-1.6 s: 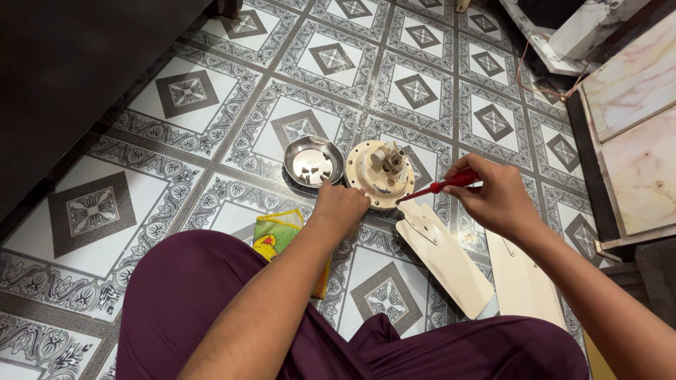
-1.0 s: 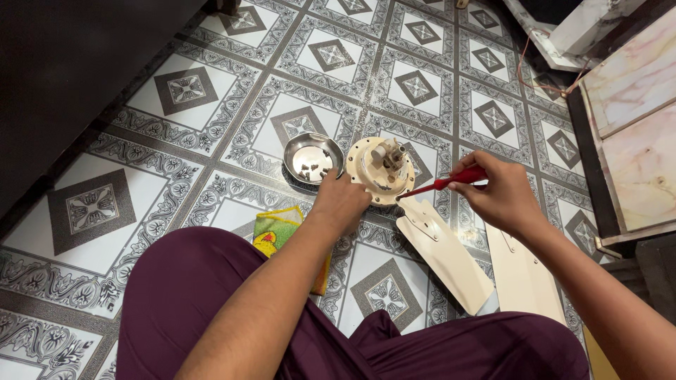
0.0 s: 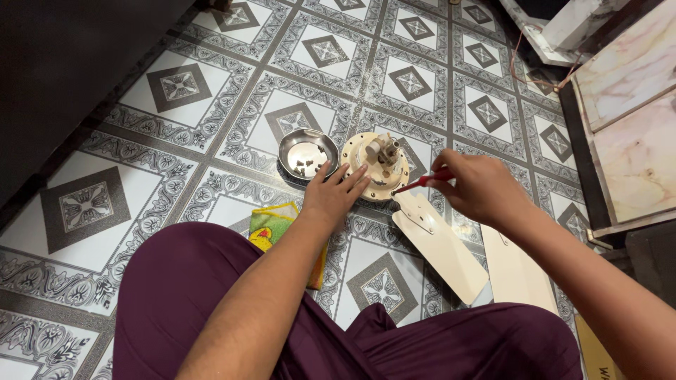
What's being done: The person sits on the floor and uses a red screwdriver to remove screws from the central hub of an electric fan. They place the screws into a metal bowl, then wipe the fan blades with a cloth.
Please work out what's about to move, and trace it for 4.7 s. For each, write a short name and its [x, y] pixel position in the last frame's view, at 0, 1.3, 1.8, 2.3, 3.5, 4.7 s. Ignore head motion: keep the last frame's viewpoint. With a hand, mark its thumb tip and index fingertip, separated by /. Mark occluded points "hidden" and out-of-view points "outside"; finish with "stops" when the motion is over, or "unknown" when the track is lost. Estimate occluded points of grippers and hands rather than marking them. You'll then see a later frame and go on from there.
red screwdriver: [429, 180] [440, 194] [432, 197] [416, 188] [420, 199] [426, 191]
left hand: [335, 220]/[369, 178] [339, 214]/[371, 182] [340, 206]/[365, 175] [341, 209]/[361, 178] [347, 220]/[358, 185] [357, 224]/[373, 195]
right hand: [433, 186]/[440, 170] [443, 201]/[459, 198] [434, 197]/[447, 201] [428, 183]/[415, 175] [418, 199]/[429, 220] [441, 193]/[439, 186]

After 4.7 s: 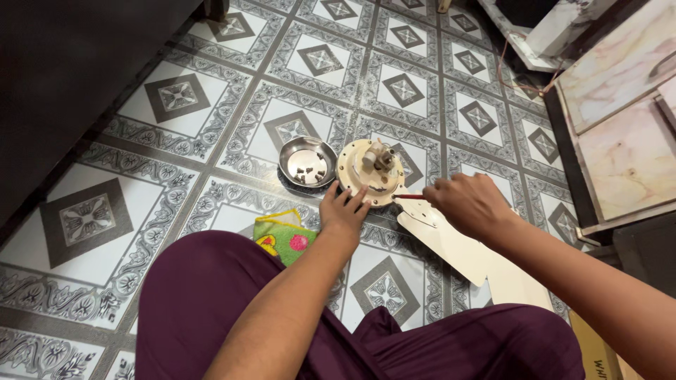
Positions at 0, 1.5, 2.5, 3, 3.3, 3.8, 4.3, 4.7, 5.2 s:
right hand: [436, 198]/[433, 192] [425, 196]/[443, 195] [424, 198]/[439, 202] [425, 194]/[440, 191] [422, 187]/[430, 181] [430, 194]/[448, 196] [431, 189]/[444, 184] [432, 184]/[451, 191] [442, 183]/[455, 178]

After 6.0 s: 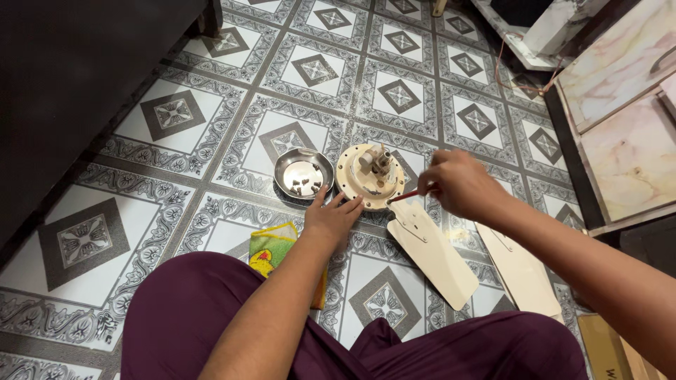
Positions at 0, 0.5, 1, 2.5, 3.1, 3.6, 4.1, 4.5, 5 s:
red screwdriver: [419, 192] [425, 194] [426, 191] [422, 197] [431, 190] [429, 196] [430, 199] [416, 200] [436, 195]
left hand: [340, 232]/[363, 203] [339, 231]/[363, 201] [339, 233]/[363, 202] [346, 230]/[354, 223] [344, 237]/[362, 218] [347, 223]/[365, 201] [345, 224]/[365, 202] [348, 229]/[369, 207] [351, 228]/[371, 209]
right hand: [426, 191]/[420, 190] [430, 192]/[445, 197] [436, 186]/[439, 189] [435, 198]/[424, 190] [436, 193]/[438, 185] [431, 199]/[440, 197] [436, 204]/[434, 196] [434, 214]/[426, 205] [442, 201]/[442, 195]

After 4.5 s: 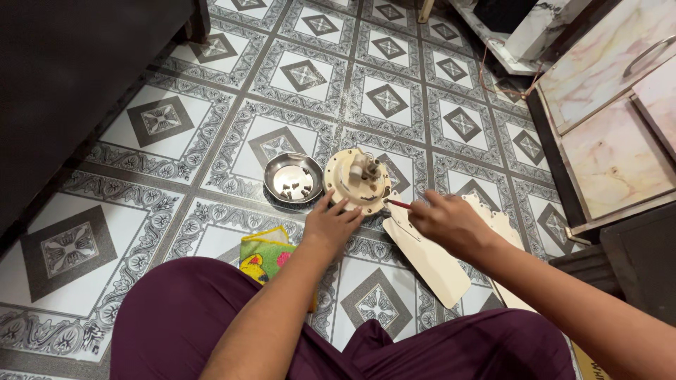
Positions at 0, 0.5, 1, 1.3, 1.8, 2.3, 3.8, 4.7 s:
red screwdriver: [408, 207] [428, 202] [425, 202] [429, 203] [416, 198] [430, 200] [418, 198] [436, 197]
left hand: [342, 236]/[362, 214] [345, 235]/[364, 216] [347, 234]/[365, 216] [345, 238]/[365, 214] [344, 234]/[364, 213] [343, 238]/[364, 215] [344, 236]/[365, 214] [427, 212]/[422, 185]
right hand: [426, 220]/[418, 212] [434, 207]/[434, 201] [428, 202]/[439, 204] [432, 210]/[436, 201] [433, 197]/[422, 192] [433, 203]/[441, 201] [422, 201]/[431, 194] [440, 201]/[438, 191]

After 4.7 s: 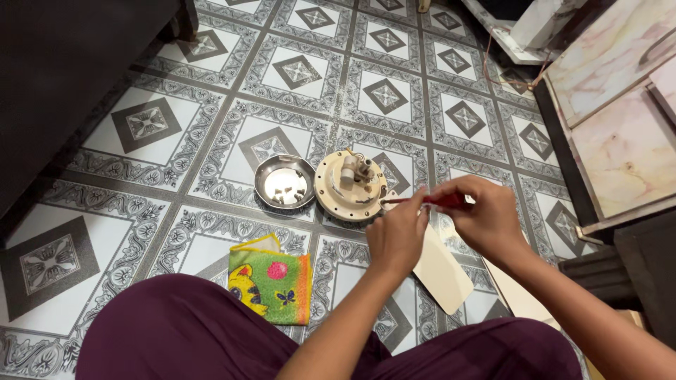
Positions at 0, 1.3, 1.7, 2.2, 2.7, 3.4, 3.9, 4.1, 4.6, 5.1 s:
red screwdriver: [433, 198] [429, 203] [424, 211] [425, 206] [423, 206] [422, 202] [428, 216] [431, 207] [425, 203] [424, 203]
left hand: [425, 213]/[419, 185] [349, 243]/[355, 215] [348, 239]/[357, 212] [349, 243]/[358, 213] [348, 244]/[358, 213] stops
right hand: [438, 202]/[435, 192] [441, 209]/[456, 210] [426, 218]/[440, 210] [424, 215]/[436, 202] [422, 213]/[437, 209] [432, 200]/[431, 197] [432, 223]/[438, 211] [433, 216]/[440, 207] [424, 211]/[429, 201] [427, 211]/[429, 201]

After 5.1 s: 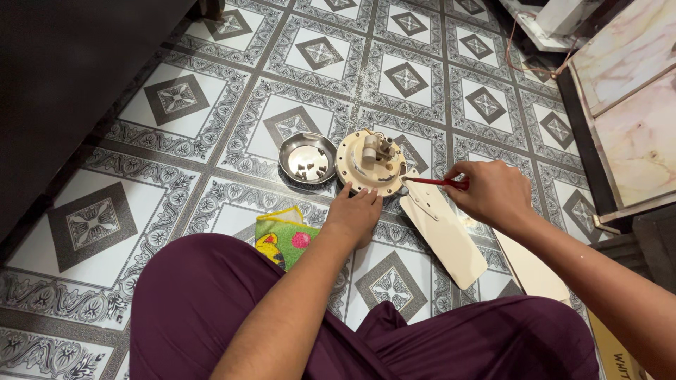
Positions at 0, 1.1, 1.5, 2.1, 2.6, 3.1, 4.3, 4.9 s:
right hand: [447, 190]/[449, 181] [432, 183]/[443, 179] [449, 178]/[461, 188] [446, 180]/[460, 192] [447, 192]/[448, 180] [457, 183]/[451, 177] [452, 188]/[459, 183] [444, 189]/[450, 184]

